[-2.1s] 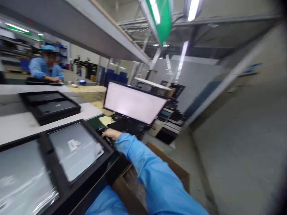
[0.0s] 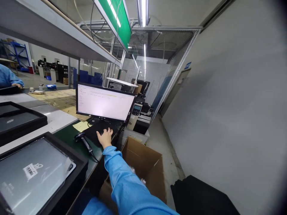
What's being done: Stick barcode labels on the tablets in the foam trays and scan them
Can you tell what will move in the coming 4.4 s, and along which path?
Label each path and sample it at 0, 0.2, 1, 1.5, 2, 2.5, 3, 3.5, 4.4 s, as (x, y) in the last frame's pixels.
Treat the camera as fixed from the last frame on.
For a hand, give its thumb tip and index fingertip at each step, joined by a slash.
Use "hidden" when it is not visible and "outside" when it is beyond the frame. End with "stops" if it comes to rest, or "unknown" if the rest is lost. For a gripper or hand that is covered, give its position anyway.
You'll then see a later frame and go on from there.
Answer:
black computer mouse: (104, 131) (104, 130) hidden hidden hidden hidden (103, 141) stops
clear plastic film: (36, 176) (36, 176) (36, 176) (36, 176) (36, 176) (36, 176) (36, 176) (36, 176) (39, 169)
right hand: (98, 132)/(104, 131) (99, 131)/(105, 129) (53, 119)/(52, 120) outside outside outside outside outside (60, 152)/(70, 155)

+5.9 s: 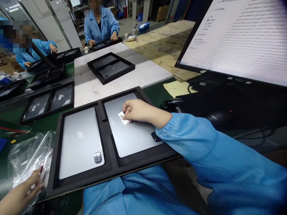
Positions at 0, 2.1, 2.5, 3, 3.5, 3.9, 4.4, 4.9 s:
black foam tray: (107, 136) (104, 140) (111, 164) (117, 112) (109, 98) (108, 91) (107, 85) (107, 87)
clear plastic film: (34, 158) (11, 181) (11, 181) hidden hidden hidden hidden hidden
right hand: (123, 121)/(123, 114) (153, 122)/(151, 123) (182, 157)/(175, 149) (193, 78)/(176, 75) (147, 75)/(144, 79) (141, 88)/(141, 85) (137, 87)/(136, 86) (136, 89)/(130, 85)

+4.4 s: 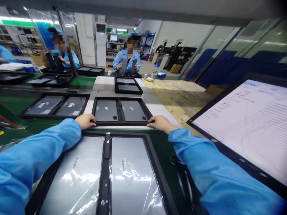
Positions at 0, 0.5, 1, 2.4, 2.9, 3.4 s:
black handheld barcode scanner: (183, 173) (183, 173) hidden hidden (193, 161) (97, 160)
black foam tray: (58, 106) (57, 108) (55, 103) (106, 168) (113, 175) (118, 185)
left hand: (96, 124)/(96, 123) (73, 124)/(72, 119) (60, 106)/(60, 103) (52, 129)/(60, 130) (63, 129)/(73, 132) (65, 128)/(75, 132)
right hand: (148, 126)/(148, 124) (148, 129)/(143, 122) (119, 122)/(120, 118) (164, 166)/(163, 154) (169, 164)/(175, 167) (73, 189)/(67, 188)

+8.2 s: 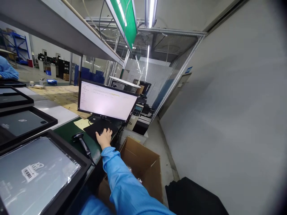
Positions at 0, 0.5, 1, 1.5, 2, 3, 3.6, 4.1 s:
black computer mouse: (103, 131) (101, 128) hidden hidden hidden hidden (104, 138) (104, 138)
clear plastic film: (36, 176) (36, 176) (36, 176) (36, 176) (36, 176) (36, 176) (36, 176) (42, 166)
right hand: (97, 133)/(104, 130) (92, 132)/(95, 127) outside outside outside outside outside (74, 151)/(80, 156)

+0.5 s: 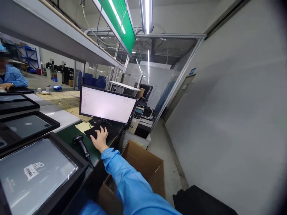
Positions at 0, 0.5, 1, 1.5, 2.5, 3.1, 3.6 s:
black computer mouse: (100, 131) hidden hidden hidden hidden (103, 142) (103, 142)
clear plastic film: (36, 176) (36, 176) (36, 176) (36, 176) (36, 176) (36, 176) (42, 167)
right hand: (91, 135)/(95, 130) outside outside outside outside outside (69, 151)/(75, 156)

